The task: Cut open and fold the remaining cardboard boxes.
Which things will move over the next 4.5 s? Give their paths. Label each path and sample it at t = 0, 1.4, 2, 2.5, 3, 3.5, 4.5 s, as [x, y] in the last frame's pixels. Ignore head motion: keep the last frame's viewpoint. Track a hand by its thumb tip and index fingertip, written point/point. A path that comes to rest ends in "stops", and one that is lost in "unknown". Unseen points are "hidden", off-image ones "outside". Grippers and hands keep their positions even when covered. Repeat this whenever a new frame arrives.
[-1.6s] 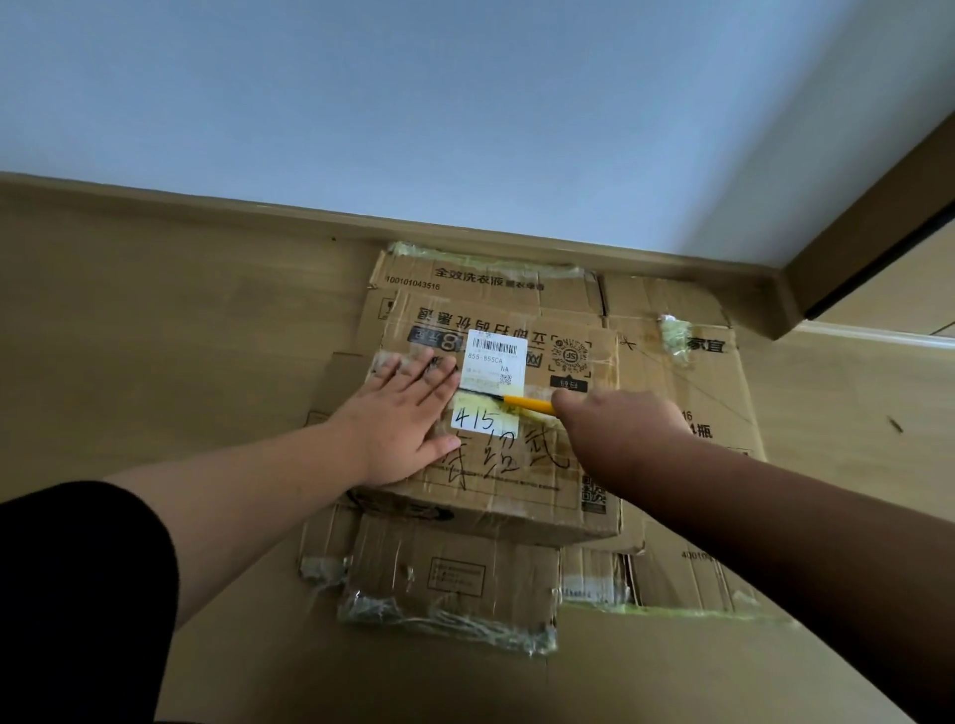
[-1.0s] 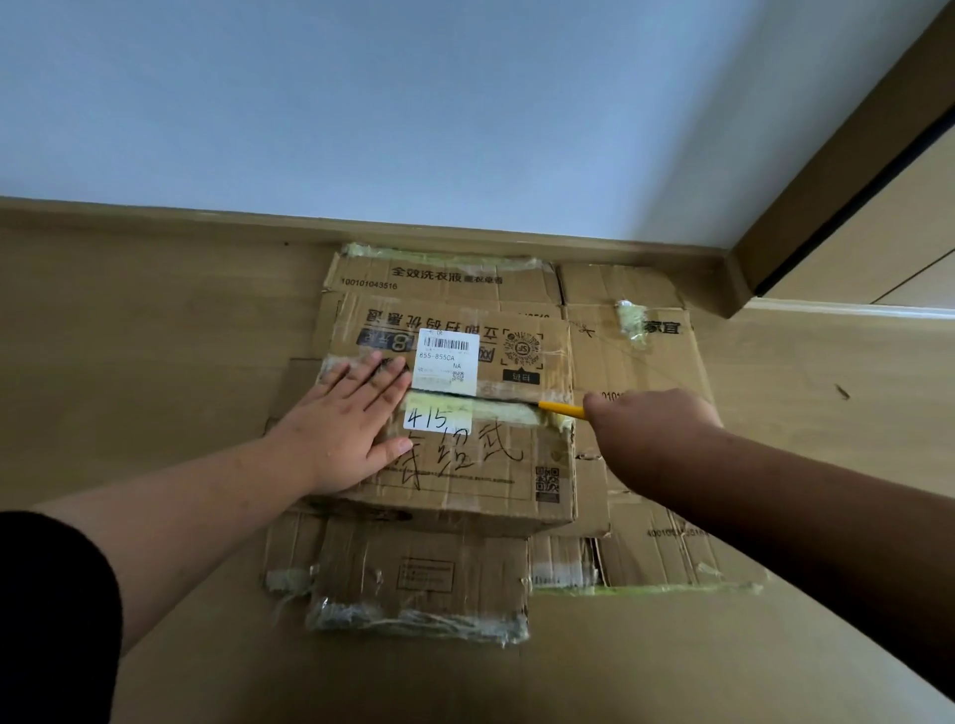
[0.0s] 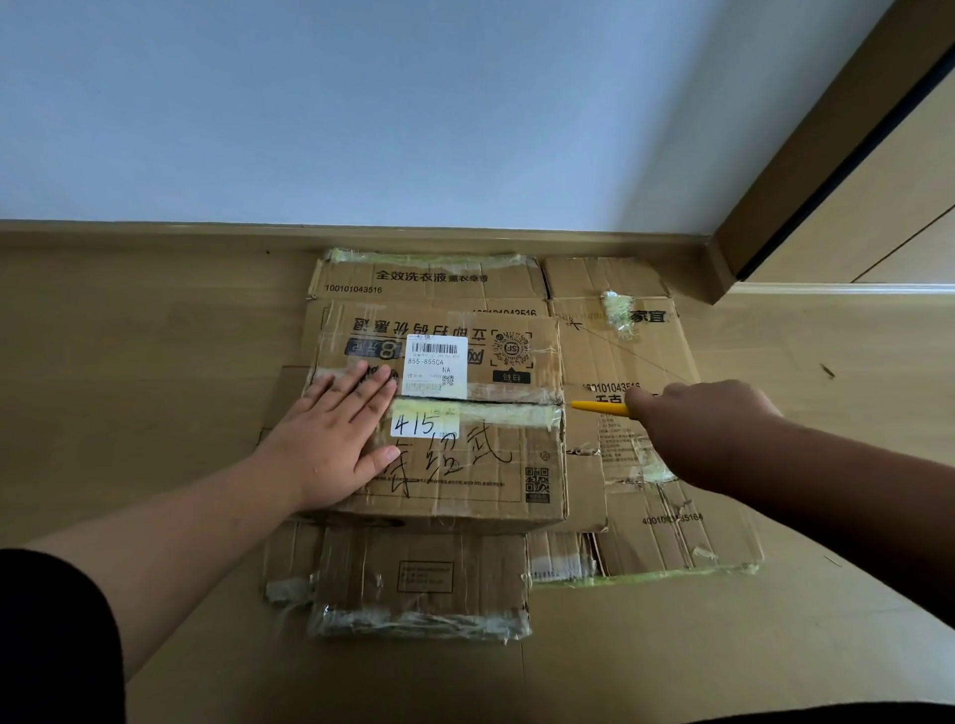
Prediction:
yellow utility knife: [612, 408] [530, 443] [574, 433] [668, 389] [679, 573] [659, 624] [650, 633]
left hand: [395, 444]/[387, 374] [405, 443]/[385, 374] [471, 453]/[465, 384] [574, 448]/[568, 379] [570, 458]/[560, 394] [568, 461]/[562, 391] [395, 422]/[382, 388]
right hand: [658, 410]/[629, 387] [547, 446]/[563, 462] [590, 452]/[590, 455] [667, 406]/[666, 423] [663, 579]/[669, 592] [649, 625]/[663, 656] [467, 415]/[475, 421]

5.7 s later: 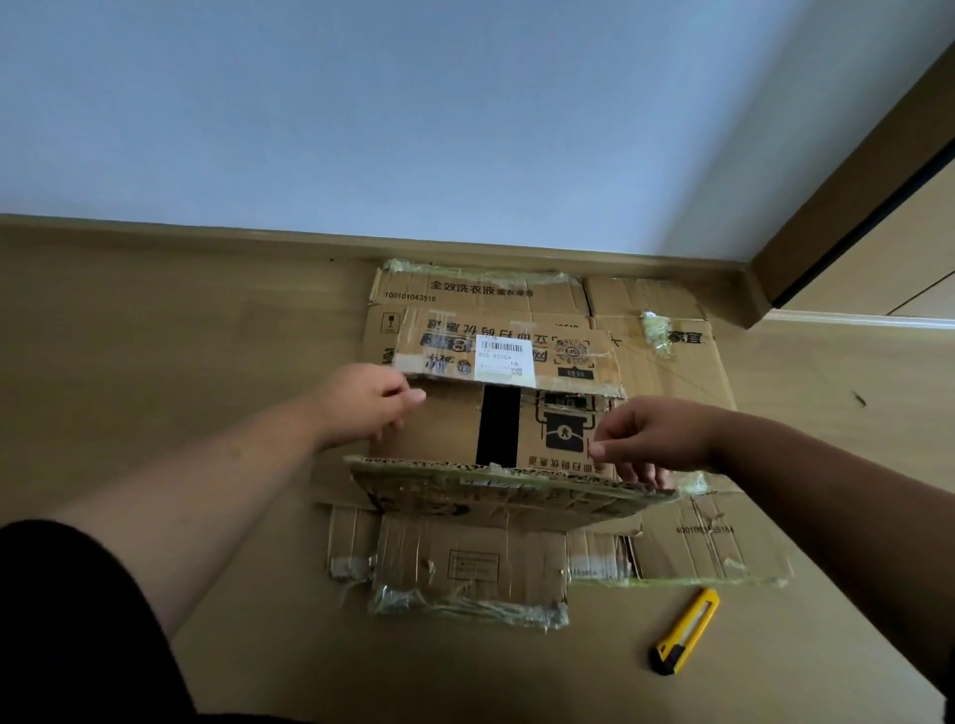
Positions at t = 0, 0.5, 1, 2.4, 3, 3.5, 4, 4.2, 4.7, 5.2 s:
SF Express cardboard box: [504, 425] [503, 453] [501, 430] [528, 375] [473, 443] [436, 449] [418, 452] [422, 455] [392, 466] [393, 449]
left hand: [420, 391]/[410, 415] [474, 470]/[495, 452] [480, 444]/[462, 448] [374, 276]/[360, 278] [343, 372]/[333, 381] [289, 372]/[263, 353] [284, 325]/[258, 328] [323, 345]/[272, 266] [271, 424]/[220, 336] [274, 404]/[244, 357]
right hand: [590, 449]/[604, 466] [544, 503]/[542, 481] [517, 453]/[539, 446] [694, 322]/[682, 331] [592, 390]/[582, 388] [513, 419]/[510, 380] [511, 458]/[466, 419] [530, 462]/[475, 424] [540, 524]/[509, 449] [602, 477]/[578, 472]

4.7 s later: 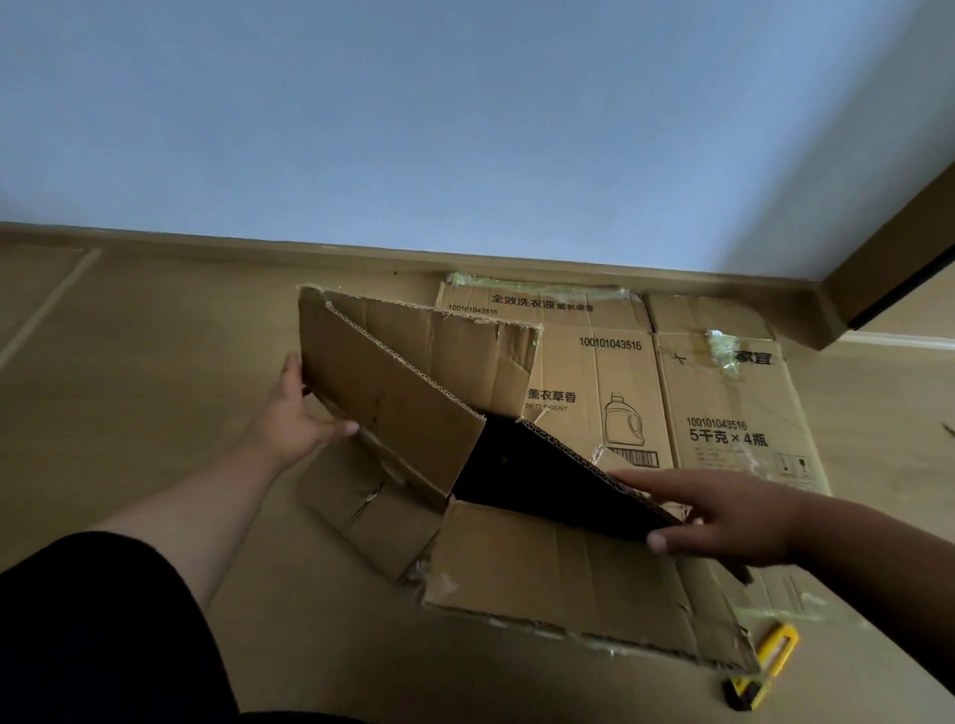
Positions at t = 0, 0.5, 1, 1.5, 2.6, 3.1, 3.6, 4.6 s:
SF Express cardboard box: [485, 478] [480, 460] [483, 455] [483, 403] [426, 435] [450, 482] [506, 409] [527, 445]
left hand: [362, 430]/[316, 346] [358, 411]/[329, 365] [361, 401]/[334, 366] [344, 330]/[307, 312] [265, 375]/[230, 378] [320, 391]/[314, 377] [405, 311]/[392, 286] [393, 494]/[369, 478]
right hand: [651, 546]/[605, 467] [712, 502]/[676, 494] [689, 574]/[665, 512] [723, 435]/[719, 418] [636, 364]/[633, 379] [653, 459]/[651, 446] [673, 511]/[689, 470] [683, 550]/[688, 552]

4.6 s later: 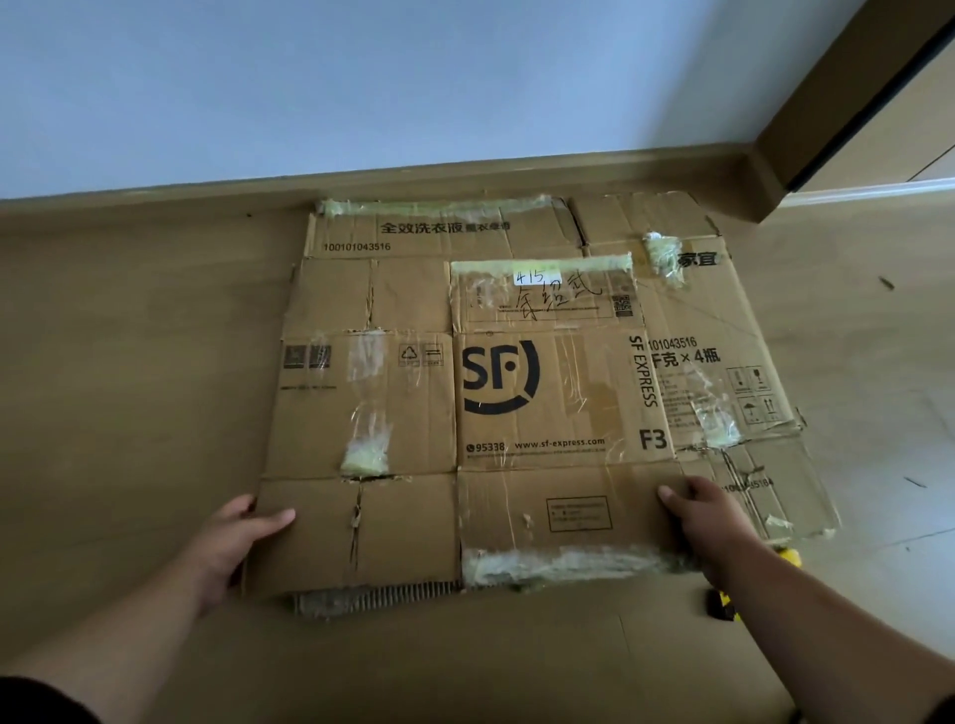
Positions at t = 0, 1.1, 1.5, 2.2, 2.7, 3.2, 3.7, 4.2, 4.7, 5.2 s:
SF Express cardboard box: [460, 411] [484, 355] [491, 362] [530, 369] [551, 364] [557, 360] [558, 361] [534, 331] stops
left hand: [300, 516]/[269, 498] [330, 480]/[307, 481] [347, 495]/[320, 491] [382, 484]/[359, 474] [419, 487]/[396, 480] [422, 491]/[408, 504] [425, 504]/[404, 502] [426, 478]/[420, 484] [424, 471]/[417, 488] [420, 486]/[408, 490]
right hand: [656, 487]/[662, 487] [681, 459]/[649, 473] [618, 517]/[605, 517] [585, 567]/[600, 617] outside/[535, 704] [600, 575]/[602, 589] [738, 492]/[735, 505] [720, 426]/[709, 451] [704, 420]/[772, 437] [710, 430]/[705, 444]

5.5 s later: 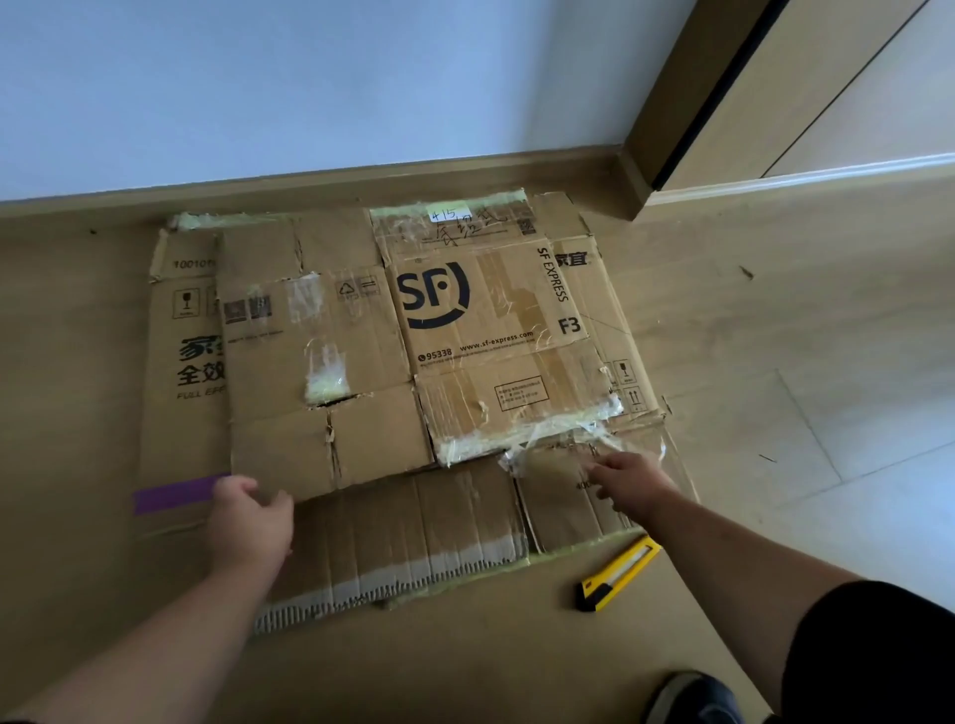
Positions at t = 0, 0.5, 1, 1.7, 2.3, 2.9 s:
yellow utility knife: [619, 573] [610, 579] [596, 577] [485, 409] [417, 356] [415, 354]
left hand: [279, 499]/[259, 491] [372, 545]/[361, 554] [387, 563]/[378, 571] [301, 497]/[305, 493] [325, 462]/[316, 426] [320, 439]/[315, 415]
right hand: [586, 471]/[584, 478] [615, 559]/[642, 557] [578, 577]/[587, 578] [480, 420]/[491, 411] [420, 360]/[433, 355] [431, 366]/[445, 355]

